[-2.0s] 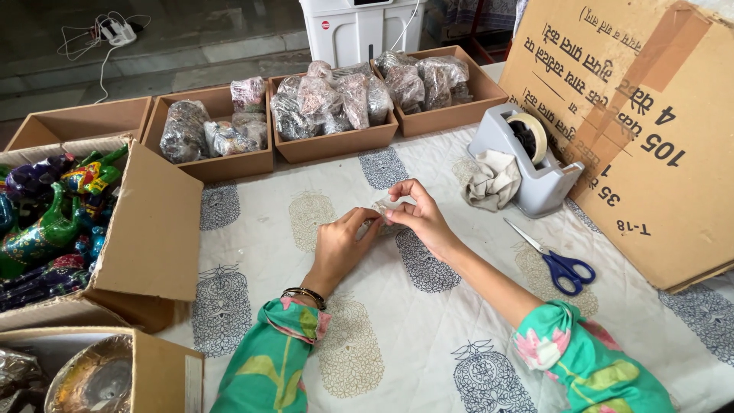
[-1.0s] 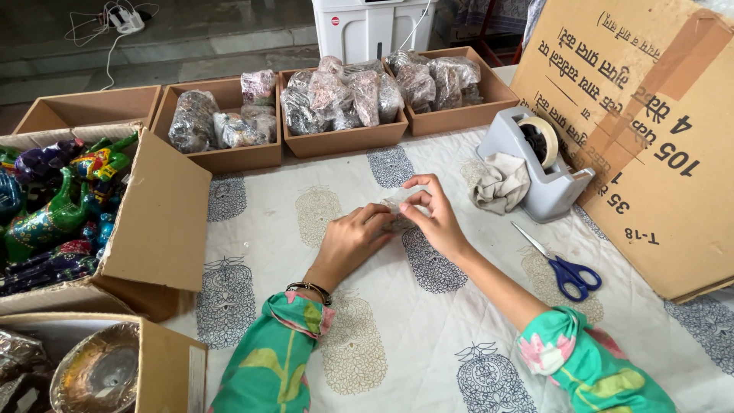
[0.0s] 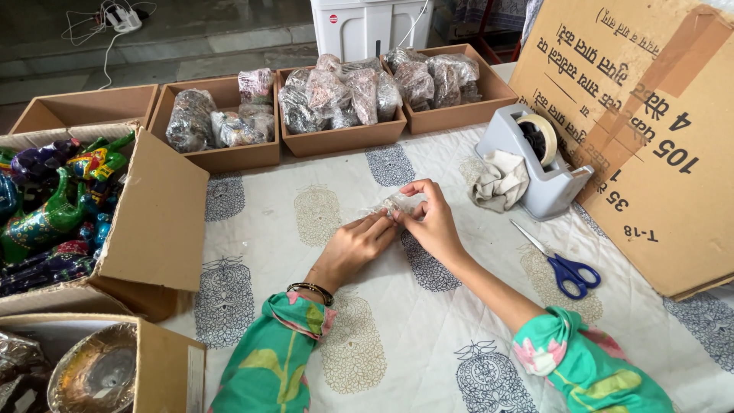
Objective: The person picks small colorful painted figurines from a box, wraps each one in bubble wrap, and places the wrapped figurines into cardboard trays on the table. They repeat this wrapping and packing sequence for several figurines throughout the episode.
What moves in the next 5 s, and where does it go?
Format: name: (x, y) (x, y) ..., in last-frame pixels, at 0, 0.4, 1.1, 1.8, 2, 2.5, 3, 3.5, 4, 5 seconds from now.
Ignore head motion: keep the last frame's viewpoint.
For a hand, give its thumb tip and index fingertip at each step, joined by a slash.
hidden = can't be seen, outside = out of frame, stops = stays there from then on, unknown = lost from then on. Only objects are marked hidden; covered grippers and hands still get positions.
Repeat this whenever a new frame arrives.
small figurine in bubble wrap: (393, 212) (397, 211) (398, 209) (386, 218) (384, 216) (386, 215) (383, 217) (385, 216) (377, 216) (384, 214)
left hand: (379, 238)/(390, 227) (389, 235)/(392, 213) (391, 234)/(386, 202) (386, 230)/(369, 187) (384, 228)/(371, 188) (386, 230)/(372, 189) (384, 229)/(372, 187) (388, 228)/(376, 195) (363, 206)/(359, 193) (364, 222)/(370, 204)
right hand: (396, 213)/(406, 192) (394, 214)/(406, 193) (394, 215)/(406, 194) (401, 226)/(387, 209) (403, 229)/(384, 209) (402, 228)/(389, 203) (402, 228)/(384, 202) (392, 235)/(382, 207) (394, 229)/(384, 201) (393, 221)/(393, 197)

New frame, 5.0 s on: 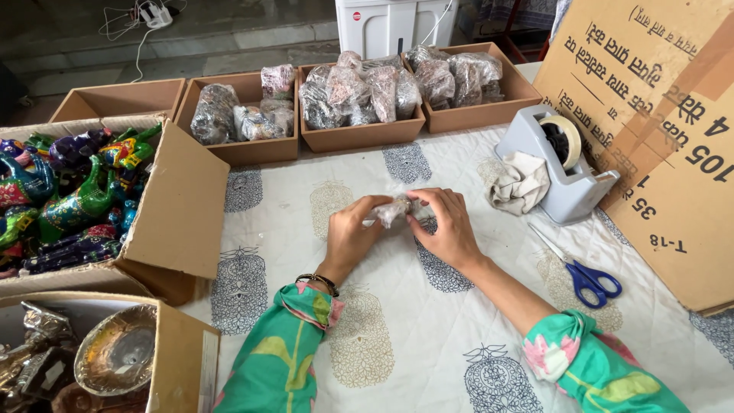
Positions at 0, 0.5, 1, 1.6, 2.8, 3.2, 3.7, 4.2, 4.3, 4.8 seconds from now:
left hand: (381, 220)/(387, 201) (384, 195)/(369, 171) (390, 202)/(389, 191) (393, 210)/(395, 208) (381, 200)/(383, 201) (381, 200)/(383, 203) (381, 201)/(383, 205) (397, 215)/(393, 203) stops
right hand: (410, 220)/(410, 195) (402, 224)/(423, 186) (426, 206)/(412, 198) (417, 206)/(409, 198) (398, 230)/(418, 198) (394, 235)/(400, 209) (395, 236)/(393, 211) (397, 236)/(397, 210) (396, 235)/(393, 210) (395, 230)/(414, 189)

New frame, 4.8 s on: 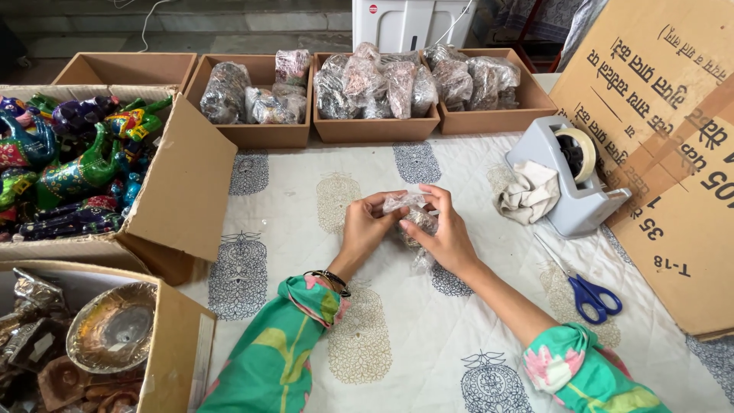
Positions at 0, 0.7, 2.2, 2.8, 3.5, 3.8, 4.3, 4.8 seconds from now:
small figurine in bubble wrap: (414, 220) (411, 220) (424, 212) (428, 222) (419, 223) (410, 218) (412, 208) (413, 201)
left hand: (405, 211)/(405, 195) (388, 193)/(395, 192) (422, 225)/(406, 177) (444, 259)/(414, 187) (405, 202)/(393, 175) (408, 208)/(410, 200) (413, 209)/(400, 179) (396, 194)/(392, 193)
right hand: (404, 225)/(426, 186) (401, 229)/(404, 197) (420, 221)/(421, 182) (436, 202)/(420, 194) (425, 213)/(432, 179) (417, 216)/(432, 180) (416, 213)/(430, 184) (412, 215)/(447, 174)

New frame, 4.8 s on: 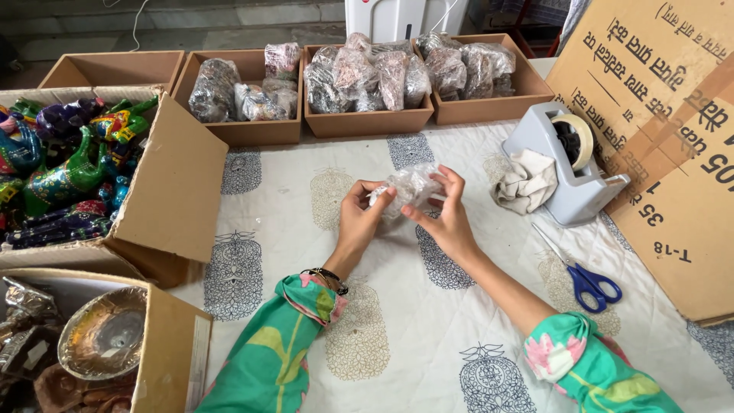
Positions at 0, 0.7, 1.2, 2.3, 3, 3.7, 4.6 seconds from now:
small figurine in bubble wrap: (407, 194) (410, 189) (410, 192) (398, 209) (395, 210) (393, 213) (398, 216)
left hand: (390, 188)/(386, 187) (395, 200)/(376, 187) (393, 191)/(380, 174) (391, 189)/(386, 179) (374, 190)/(371, 182) (376, 185)/(377, 182) (393, 191)/(397, 183)
right hand: (407, 209)/(441, 165) (403, 212)/(440, 163) (402, 215)/(437, 179) (397, 226)/(401, 189) (396, 229)/(402, 187) (402, 230)/(393, 191) (401, 231)/(403, 194)

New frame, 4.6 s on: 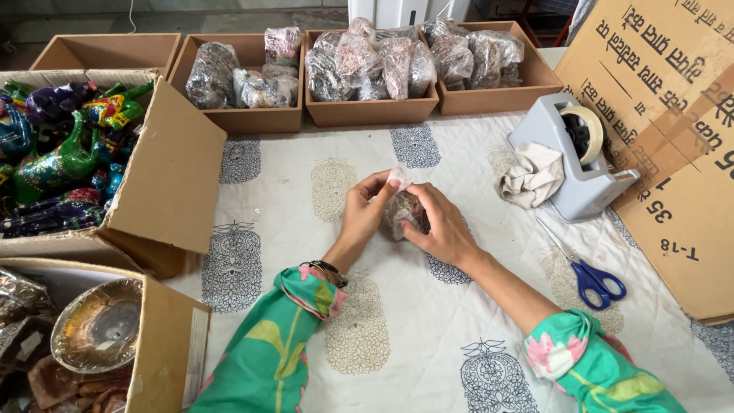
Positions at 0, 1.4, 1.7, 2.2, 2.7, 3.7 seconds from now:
left hand: (396, 184)/(400, 176) (397, 199)/(410, 185) (417, 221)/(418, 185) (412, 214)/(416, 199) (415, 212)/(413, 173) (404, 197)/(406, 183)
right hand: (404, 226)/(407, 188) (408, 205)/(411, 175) (415, 198)/(415, 175) (429, 181)/(413, 175) (422, 188)/(432, 164) (416, 199)/(412, 190)

